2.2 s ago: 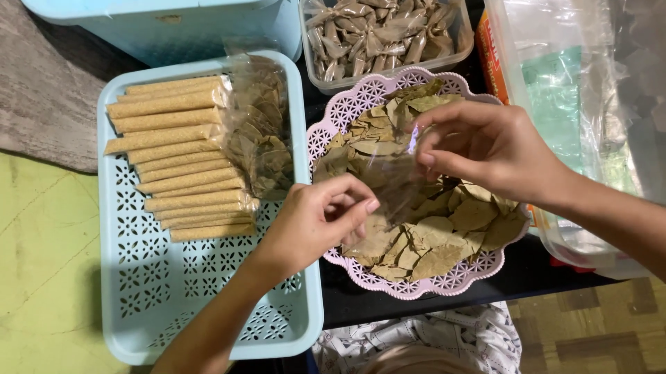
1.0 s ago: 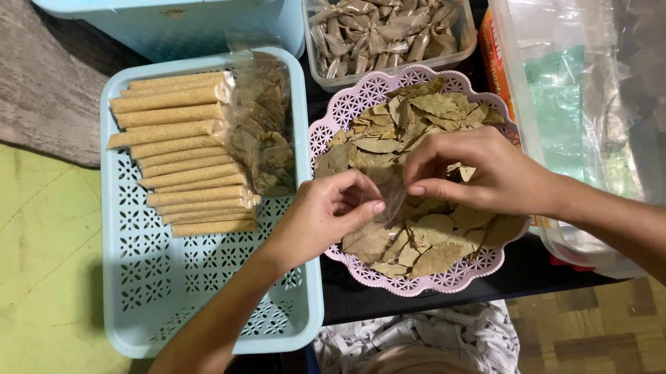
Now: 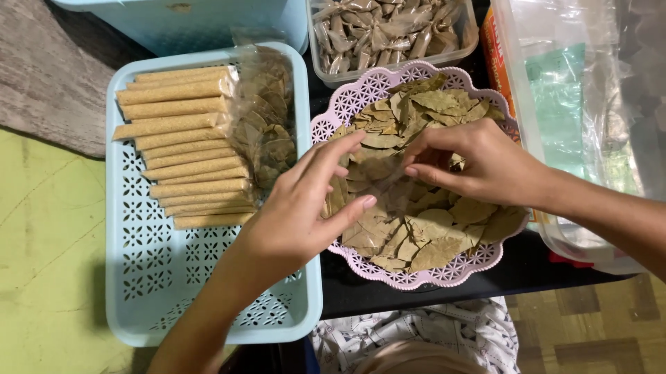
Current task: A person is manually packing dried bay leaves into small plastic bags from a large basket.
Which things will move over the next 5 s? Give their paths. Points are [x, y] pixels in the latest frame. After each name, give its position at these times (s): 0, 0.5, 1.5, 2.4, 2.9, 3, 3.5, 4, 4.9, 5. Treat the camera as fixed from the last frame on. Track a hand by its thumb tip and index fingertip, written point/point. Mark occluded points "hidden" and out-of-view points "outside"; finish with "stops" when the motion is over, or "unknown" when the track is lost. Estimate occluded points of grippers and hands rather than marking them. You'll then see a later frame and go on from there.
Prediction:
small clear plastic bag: [377, 192] [384, 186] [383, 176] [375, 170] [375, 179] [373, 179] [363, 167] [354, 168] [356, 172] [356, 174]
left hand: [367, 206]/[363, 135] [416, 208]/[371, 111] [371, 182]/[374, 173] [372, 183]/[367, 171] [374, 185]/[375, 172] [371, 180]/[372, 170] [355, 155]/[359, 149] [348, 150]/[348, 139] [354, 161]/[354, 151] [354, 163]/[353, 153]
right hand: [409, 173]/[404, 165] [412, 162]/[404, 157] [425, 146]/[411, 137] [420, 142]/[411, 138] [415, 168]/[402, 151] [416, 168]/[406, 153] [419, 162]/[414, 152] [418, 145]/[412, 127] [419, 201]/[402, 180] [416, 233]/[400, 198]

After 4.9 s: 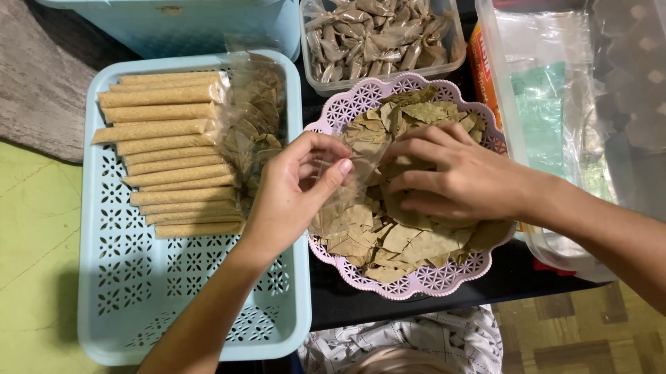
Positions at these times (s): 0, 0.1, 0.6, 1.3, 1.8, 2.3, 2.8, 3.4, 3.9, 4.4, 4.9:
small clear plastic bag: [349, 182] [349, 183] [353, 184] [373, 181] [375, 185] [379, 184] [380, 187] [379, 197] [377, 185] [370, 187] [376, 186]
dried bay leaf: hidden hidden hidden [432, 157] [437, 162] [439, 119] [424, 145] [386, 187] hidden hidden hidden
left hand: [348, 171]/[347, 160] [347, 172]/[346, 162] [349, 175]/[346, 161] [366, 187]/[364, 174] [367, 190]/[364, 174] [371, 195]/[370, 175] [372, 197]/[370, 175] [376, 195]/[378, 180] [368, 190]/[369, 171] [366, 177]/[365, 162] [368, 188]/[367, 169]
right hand: [409, 211]/[393, 189] [407, 243]/[390, 207] [410, 203]/[395, 180] [431, 140]/[418, 132] [429, 144]/[422, 135] [471, 92]/[479, 79] [462, 120]/[464, 111] [416, 171]/[409, 165] [433, 137]/[411, 129] [411, 178]/[406, 171] [439, 128]/[435, 89]

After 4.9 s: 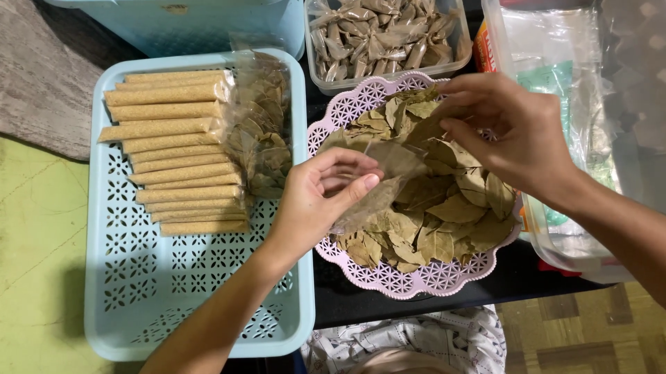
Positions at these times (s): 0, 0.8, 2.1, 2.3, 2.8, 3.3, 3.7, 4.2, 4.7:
small clear plastic bag: [382, 185] [386, 188] [386, 193] [386, 195] [382, 199] [375, 182] [376, 181] [381, 181] [382, 182]
dried bay leaf: [429, 127] [460, 113] [414, 156] [397, 176] hidden hidden hidden hidden hidden
large dried bay leaf: hidden hidden hidden hidden hidden hidden [466, 159] [453, 104] [455, 111]
left hand: [374, 187]/[373, 168] [377, 189]/[376, 166] [379, 191]/[379, 171] [377, 192]/[381, 171] [381, 192]/[384, 166] [363, 178]/[360, 159] [366, 181]/[363, 162] [372, 186]/[369, 165] [371, 187]/[369, 164]
right hand: [446, 126]/[443, 88] [484, 107]/[496, 85] [451, 137]/[448, 134] [426, 167]/[430, 157] [408, 186]/[395, 169] [409, 193]/[395, 147] [447, 134]/[430, 127] [475, 101]/[497, 62] [483, 94]/[511, 56]

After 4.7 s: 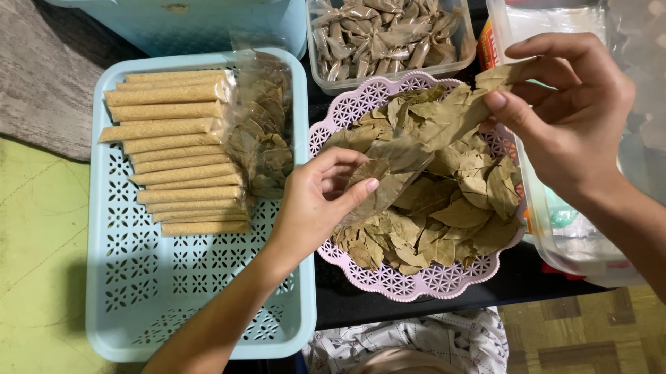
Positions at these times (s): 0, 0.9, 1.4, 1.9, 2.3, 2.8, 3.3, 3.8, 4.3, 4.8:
small clear plastic bag: [384, 184] [386, 187] [387, 188] [389, 189] [388, 190] [389, 192] stops
large dried bay leaf: [458, 112] [449, 119] [448, 119] [443, 123] [426, 140] [418, 145] [405, 158] [391, 176] [390, 175] [383, 183]
left hand: [373, 189]/[370, 165] [376, 193]/[375, 169] [379, 196]/[379, 170] [379, 197]/[380, 171] [380, 197]/[381, 170] [379, 197]/[379, 169] [378, 198]/[379, 172] [381, 196]/[386, 174] stops
right hand: [487, 95]/[516, 56] [474, 107]/[497, 78] [482, 100]/[513, 71] [471, 107]/[489, 81] [456, 134]/[468, 116] [457, 128]/[458, 112] [448, 140]/[461, 123] [418, 170]/[410, 161] [424, 162]/[417, 155] [423, 164]/[412, 154]

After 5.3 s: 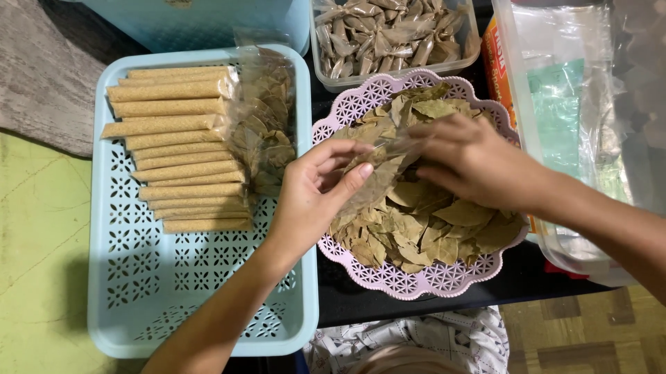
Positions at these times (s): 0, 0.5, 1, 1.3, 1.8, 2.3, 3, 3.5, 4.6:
small clear plastic bag: [379, 175] [378, 175] [379, 174] [380, 174] [384, 175] [392, 183] [391, 182] [394, 191] [384, 174]
dried bay leaves: hidden [431, 143] [426, 129] [433, 141] [462, 102] [444, 130] [446, 116] [424, 148] hidden
left hand: [368, 177]/[370, 155] [369, 176]/[371, 153] [368, 178]/[370, 155] [369, 178]/[371, 156] [371, 181]/[374, 158] [383, 190]/[387, 166] [381, 188]/[385, 165] [386, 194]/[391, 172] [375, 185]/[376, 161]
right hand: [422, 175]/[399, 150] [443, 151]/[428, 136] [442, 146]/[436, 123] [442, 144]/[433, 122] [486, 84]/[481, 85] [469, 123]/[481, 120] [470, 116]/[480, 96] [442, 151]/[447, 134] [439, 140]/[416, 123]

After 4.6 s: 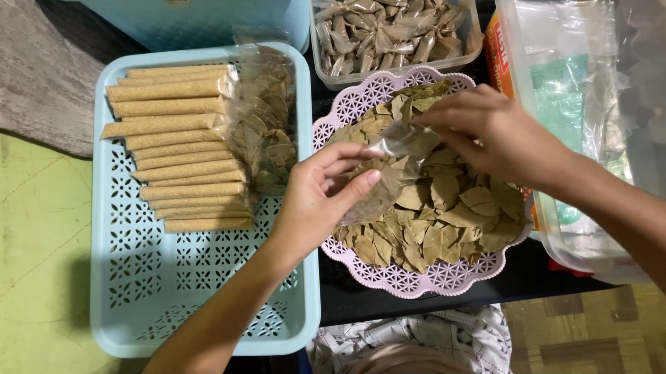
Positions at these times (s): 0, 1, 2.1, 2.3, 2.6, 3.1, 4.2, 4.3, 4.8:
small clear plastic bag: [386, 172] [387, 179] [397, 193] [396, 195] [383, 171] [375, 165] [394, 187] [395, 187] [387, 182]
dried bay leaf: hidden [441, 120] [398, 174] hidden hidden hidden hidden hidden hidden
dried bay leaf: hidden hidden hidden hidden hidden [417, 194] [440, 129] [431, 141] [388, 171]
left hand: [376, 183]/[378, 159] [379, 186]/[380, 160] [390, 196]/[395, 174] [390, 198]/[395, 174] [370, 177]/[374, 155] [364, 172]/[364, 148] [384, 194]/[390, 168] [383, 193]/[389, 169] [381, 187]/[386, 160]
right hand: [441, 137]/[417, 120] [469, 111]/[464, 101] [424, 169]/[417, 160] [418, 183]/[402, 168] [447, 128]/[433, 118] [418, 208]/[409, 177] [463, 119]/[491, 85] [459, 120]/[479, 99] [431, 167]/[422, 157]

